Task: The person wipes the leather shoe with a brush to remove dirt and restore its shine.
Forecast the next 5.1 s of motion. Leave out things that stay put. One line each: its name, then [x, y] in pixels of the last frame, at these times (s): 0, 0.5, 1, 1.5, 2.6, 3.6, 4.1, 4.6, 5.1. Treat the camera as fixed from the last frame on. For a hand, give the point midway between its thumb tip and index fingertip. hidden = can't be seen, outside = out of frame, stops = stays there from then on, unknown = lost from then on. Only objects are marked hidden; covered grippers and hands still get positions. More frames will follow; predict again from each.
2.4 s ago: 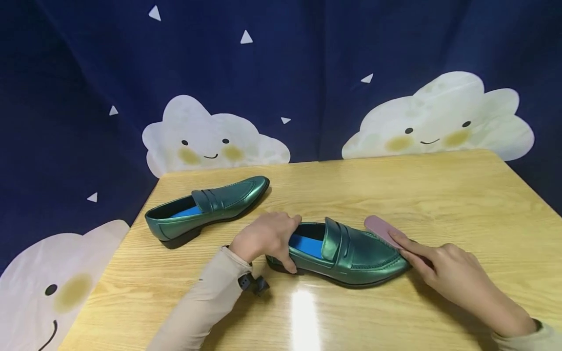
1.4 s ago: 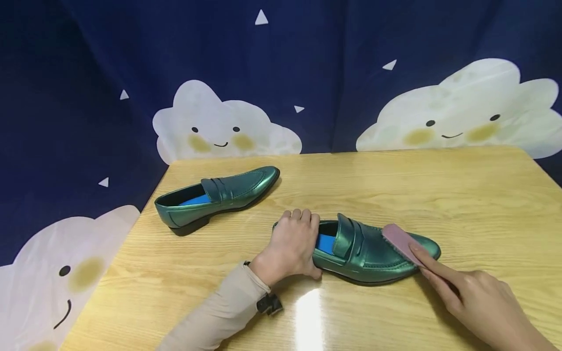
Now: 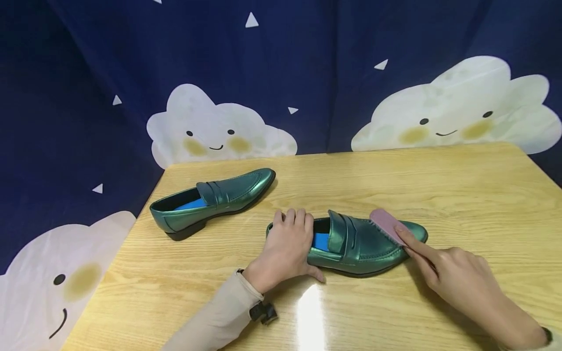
pink shoe brush: [391, 228] [391, 234] [408, 250] [400, 239] [412, 233] [385, 231] [398, 245] [386, 240] [379, 233]
left hand: [318, 249] [326, 241] stops
right hand: [406, 241] [405, 247] [418, 264] [416, 254] [433, 247] [403, 242] [415, 259] [398, 254] [391, 249]

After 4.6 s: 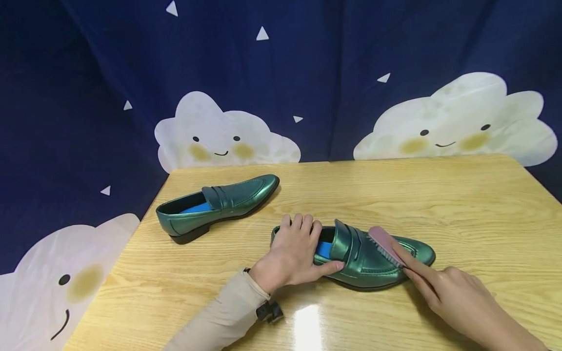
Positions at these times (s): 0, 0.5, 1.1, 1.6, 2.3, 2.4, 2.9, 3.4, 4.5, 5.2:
shiny green leather loafer: [351, 256] [351, 257] [352, 256] [350, 256] [351, 256] [350, 256] [347, 256] [350, 257] [348, 253] [352, 241]
pink shoe brush: [388, 246] [382, 239] [408, 256] [383, 239] [378, 248] [373, 237] [367, 257] [358, 226] [361, 233] [361, 264]
right hand: [401, 259] [393, 254] [421, 272] [398, 254] [387, 261] [382, 248] [377, 270] [370, 242] [374, 248] [376, 281]

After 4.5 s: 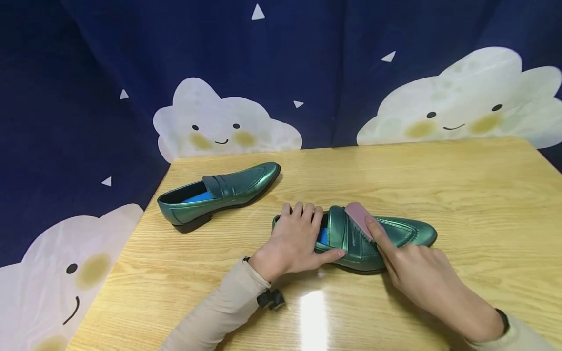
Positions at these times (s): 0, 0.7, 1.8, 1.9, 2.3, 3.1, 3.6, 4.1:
shiny green leather loafer: [350, 242] [354, 230] [351, 250] [354, 261] [354, 241] [359, 223] [367, 247] [351, 253]
pink shoe brush: [364, 221] [363, 252] [353, 223] [351, 243] [361, 270] [393, 213] [357, 198] [320, 224]
left hand: [334, 228] [336, 233] [328, 240] [325, 241] [319, 244] [333, 222] [318, 235] [299, 239]
right hand: [377, 236] [379, 270] [367, 238] [368, 254] [379, 292] [406, 213] [375, 210] [347, 228]

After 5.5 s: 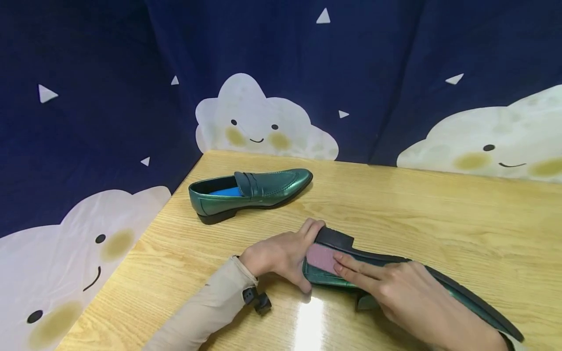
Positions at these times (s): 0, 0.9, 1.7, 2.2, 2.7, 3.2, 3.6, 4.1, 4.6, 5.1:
shiny green leather loafer: [383, 261] [371, 286] [371, 288] [368, 284] [365, 288] [376, 263] [378, 265] [394, 268] [387, 293] [399, 275]
pink shoe brush: [328, 260] [336, 252] [334, 255] [334, 247] [329, 249] [320, 268] [323, 272] [350, 266] [376, 265] [376, 280]
right hand: [358, 277] [360, 277] [359, 276] [355, 273] [348, 274] [348, 281] [354, 283] [377, 287] [397, 292] [411, 306]

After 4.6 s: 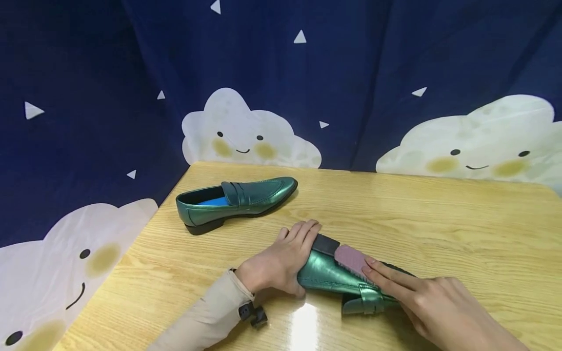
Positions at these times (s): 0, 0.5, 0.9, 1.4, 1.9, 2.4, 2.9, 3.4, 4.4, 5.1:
shiny green leather loafer: [369, 290] [379, 272] [374, 284] [389, 272] [381, 283] [387, 269] [376, 288] [382, 272] [367, 276] [384, 266]
pink shoe brush: [357, 263] [357, 277] [374, 259] [377, 281] [393, 259] [381, 285] [384, 271] [378, 291] [400, 281] [424, 243]
left hand: [315, 260] [318, 260] [316, 252] [317, 252] [316, 251] [317, 251] [317, 251] [317, 251] [317, 247] [322, 234]
right hand: [376, 287] [388, 299] [398, 283] [415, 309] [423, 285] [424, 313] [416, 293] [419, 309] [437, 298] [452, 272]

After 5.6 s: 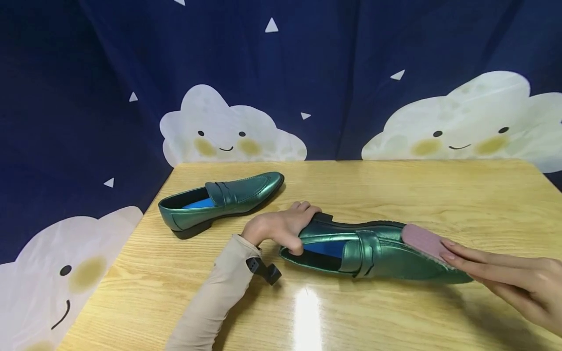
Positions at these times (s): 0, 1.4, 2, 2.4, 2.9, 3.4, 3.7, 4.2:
shiny green leather loafer: [371, 253] [371, 257] [373, 254] [371, 265] [371, 259] [371, 248] stops
pink shoe brush: [429, 245] [488, 280] [426, 239] [363, 236] [430, 258] [460, 254] [417, 235] [390, 221]
right hand: [464, 266] [532, 301] [456, 261] [391, 249] [460, 283] [497, 284] [449, 254] [424, 237]

